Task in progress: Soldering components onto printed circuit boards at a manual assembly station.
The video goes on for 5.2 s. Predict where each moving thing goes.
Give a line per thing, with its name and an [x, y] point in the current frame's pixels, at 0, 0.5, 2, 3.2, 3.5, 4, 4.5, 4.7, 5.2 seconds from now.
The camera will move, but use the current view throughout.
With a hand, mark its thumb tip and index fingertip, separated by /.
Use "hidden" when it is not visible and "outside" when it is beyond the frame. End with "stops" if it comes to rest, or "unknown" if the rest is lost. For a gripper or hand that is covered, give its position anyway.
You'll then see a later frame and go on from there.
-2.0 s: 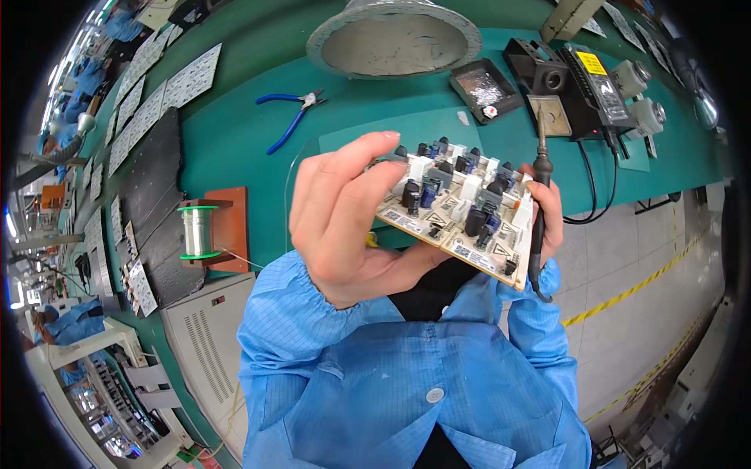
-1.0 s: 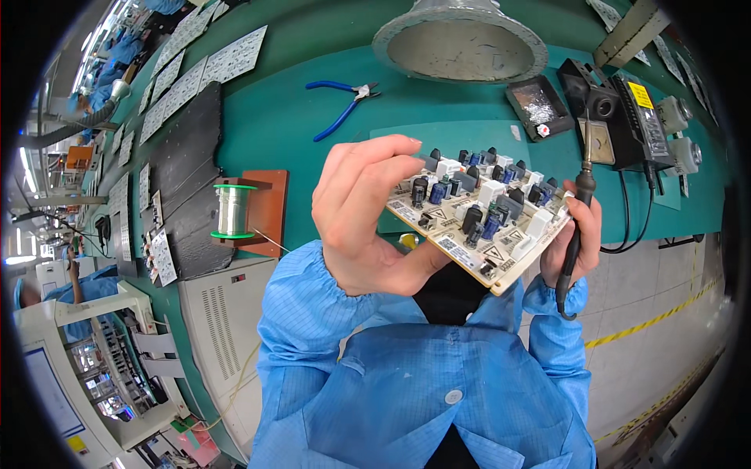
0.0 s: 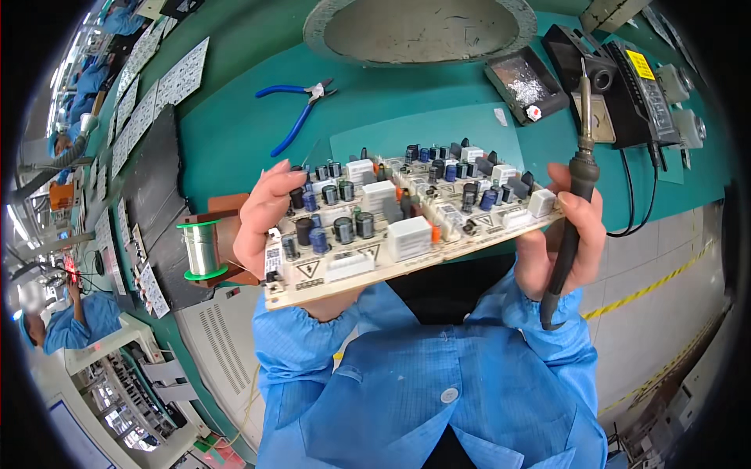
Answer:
soldering iron: [582, 188] [560, 173] [587, 178] [587, 178] [575, 178] [548, 184] [587, 167] [570, 160] [534, 179]
solder wire: [236, 285] [236, 285] [236, 285] [236, 285] [236, 285] [236, 285] [317, 151] [320, 166] [400, 197]
three-section circuit board panel: [405, 223] [395, 252] [142, 287] [142, 287] [142, 287] hidden hidden hidden hidden
three-section circuit board panel: [153, 291] [153, 291] [143, 284] [457, 179] [459, 181] [449, 167] [448, 171] stops
left hand: [371, 211]/[286, 196] [272, 221]/[257, 208] [160, 258]/[144, 277] [442, 233]/[451, 150] [436, 233]/[416, 153] [411, 154]/[436, 124] [314, 164]/[311, 150] [318, 185]/[317, 174] [392, 211]/[390, 200]
right hand: [509, 233]/[563, 188] [531, 237]/[549, 173] [553, 176]/[595, 160] [546, 204]/[579, 181] [535, 208]/[566, 177] [514, 220]/[537, 184] [563, 200]/[580, 166] [556, 180]/[563, 153] [499, 223]/[520, 182]

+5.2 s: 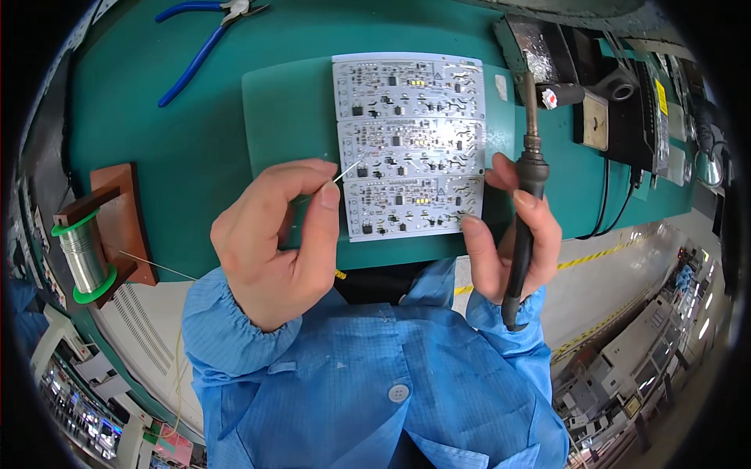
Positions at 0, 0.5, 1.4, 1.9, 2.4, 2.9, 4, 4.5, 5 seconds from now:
soldering iron: [530, 182] [532, 206] [560, 215] [570, 206] [582, 160] [576, 154] [578, 164] [579, 174] [573, 164]
solder wire: [339, 177] [348, 197] [427, 169] [385, 153] [327, 123] [324, 102] [228, 218] stops
three-section circuit board panel: [410, 147] [411, 167] [413, 165] [413, 165] [413, 165] [413, 165] hidden hidden hidden
left hand: [327, 197]/[325, 182] [331, 209]/[325, 205] [401, 175]/[411, 169] [362, 154]/[370, 141] [312, 129]/[305, 125] [293, 126]/[300, 107] unknown
right hand: [467, 221]/[518, 186] [464, 247]/[520, 217] [575, 240]/[573, 214] [593, 241]/[584, 207] [567, 183]/[578, 146] [566, 181]/[582, 146] [568, 192]/[579, 155] [564, 198]/[580, 163] [561, 195]/[583, 166]

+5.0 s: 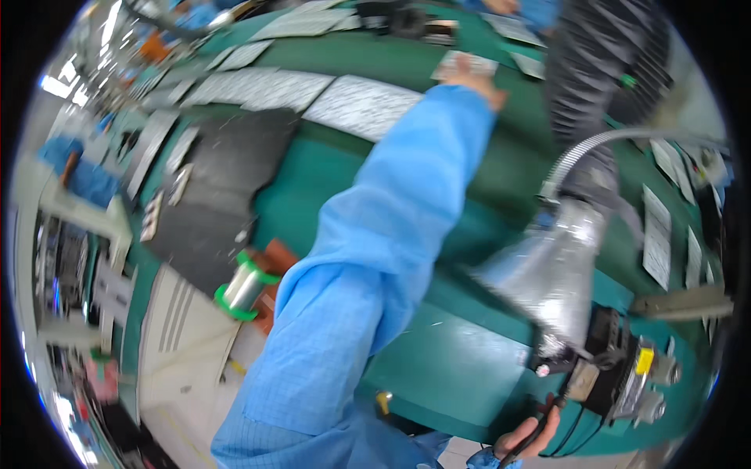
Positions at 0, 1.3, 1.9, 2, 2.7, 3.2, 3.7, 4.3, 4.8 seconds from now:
soldering iron: [550, 406] [563, 413] [562, 420] [563, 418] [563, 420] [564, 424] [532, 438] [528, 444] [516, 396]
three-section circuit board panel: [465, 68] [325, 125] hidden hidden hidden hidden hidden hidden hidden
small single circuit board: [180, 184] [222, 228] [392, 346] [402, 347] [437, 360] [460, 379] [468, 414] [457, 414] [454, 372]
left hand: [501, 92]/[478, 66] [208, 251]/[164, 217] [365, 374]/[301, 339] [373, 378]/[317, 341] [404, 393]/[395, 354] [426, 406]/[434, 351] [439, 430]/[454, 389] [430, 427]/[450, 395] [426, 365]/[419, 368]
right hand: [532, 422]/[557, 408] [556, 412]/[577, 400] [547, 427]/[571, 412] [545, 427]/[570, 413] [539, 430]/[568, 418] [540, 434]/[567, 421] [477, 437]/[530, 447] [472, 431]/[515, 455] [479, 396]/[514, 392]

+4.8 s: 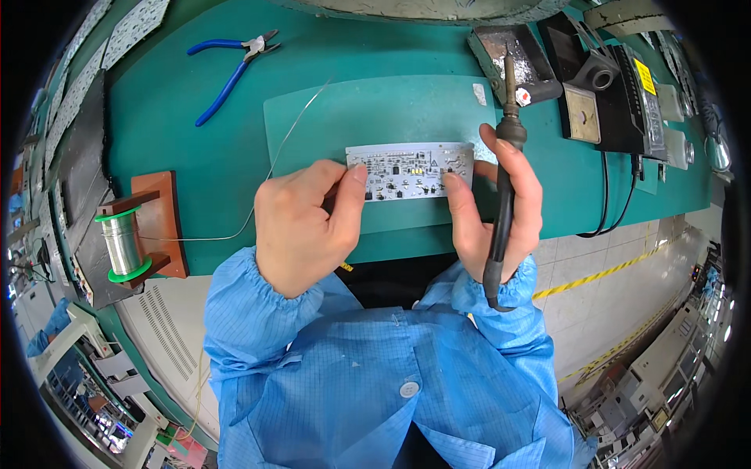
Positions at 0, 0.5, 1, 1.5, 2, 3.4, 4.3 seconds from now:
soldering iron: [508, 150] [554, 146] [553, 148] [555, 147] [554, 148] [519, 208] [547, 197]
solder wire: [299, 115] [315, 105] [333, 136] [328, 102] [300, 129] [423, 167] [199, 246]
small single circuit board: [410, 171] [428, 177] stops
left hand: [352, 176]/[346, 185] [311, 124]/[309, 108] [314, 147]/[314, 140] [307, 133]/[316, 109] [293, 156]/[309, 129] [392, 168]/[407, 159] [372, 227]/[345, 233]
right hand: [458, 179]/[500, 141] [545, 176]/[562, 142] [539, 178]/[552, 146] [544, 177]/[560, 141] [542, 176]/[560, 142] [525, 237]/[528, 209] [549, 226]/[558, 193]

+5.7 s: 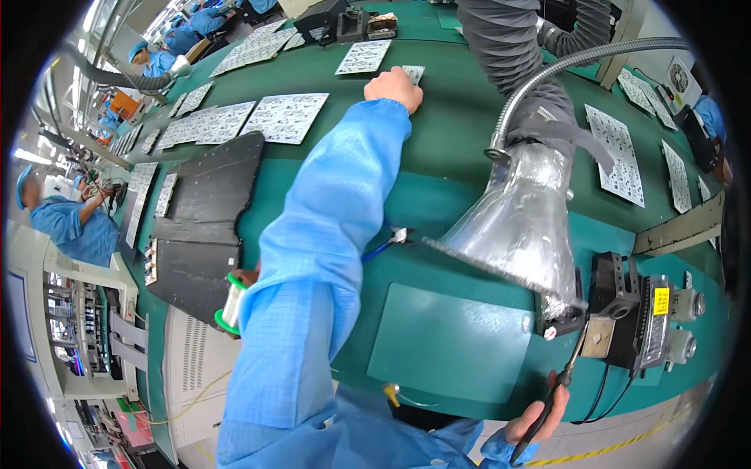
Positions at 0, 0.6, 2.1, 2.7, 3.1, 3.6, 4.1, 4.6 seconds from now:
soldering iron: [560, 385] [564, 388] [547, 385] [559, 386] [531, 377] [533, 385] stops
solder wire: [411, 399] [411, 399] [411, 399] [411, 399] [411, 399] [405, 421] [434, 310] [437, 306]
small single circuit board: [410, 76] [413, 61] [413, 61] hidden hidden hidden hidden hidden
three-section circuit board panel: [167, 195] [167, 195] [172, 217] [394, 367] [475, 346] [468, 348] [466, 348] [464, 356]
left hand: [417, 89]/[397, 82] [326, 47]/[308, 39] [189, 210]/[170, 221] [369, 417]/[377, 358] [425, 404]/[431, 380] [398, 413]/[400, 411] [419, 321]/[427, 314] [428, 318]/[429, 311]
right hand: [538, 407]/[563, 385] [555, 393]/[574, 377] [540, 384]/[561, 370] [538, 409]/[564, 386] [492, 391]/[528, 376] [487, 399]/[532, 385] [499, 397]/[541, 383] [497, 401]/[536, 388]

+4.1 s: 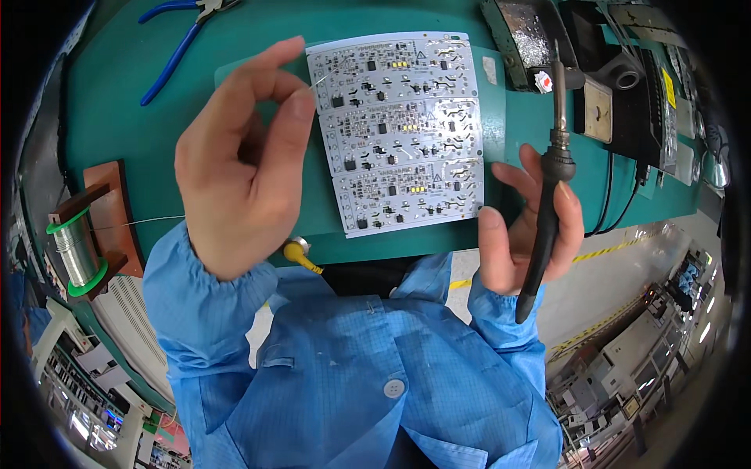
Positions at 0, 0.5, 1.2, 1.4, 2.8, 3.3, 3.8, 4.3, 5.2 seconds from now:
soldering iron: [556, 176] [553, 184] [558, 187] [556, 186] [555, 179] [571, 179] [535, 229] [525, 229] [515, 234]
solder wire: [315, 86] [317, 79] [328, 81] [328, 81] [325, 70] [288, 65] [269, 63] [269, 60] [279, 62]
three-section circuit board panel: [399, 132] [401, 147] [407, 162] [411, 161] [407, 166] [402, 170] stops
left hand: [284, 104]/[296, 89] [298, 93]/[298, 81] [293, 100]/[299, 89] [291, 102]/[300, 91] [294, 96]/[306, 77] [280, 92]/[295, 59] [314, 97]/[315, 77] [309, 97]/[312, 75] [297, 116]/[297, 82]
right hand: [486, 211]/[562, 178] [485, 219]/[559, 187] [488, 216]/[562, 194] [492, 215]/[565, 188] [486, 208]/[565, 183] [533, 218]/[584, 176] [467, 256]/[535, 239] [453, 256]/[519, 239] [453, 253]/[511, 248]

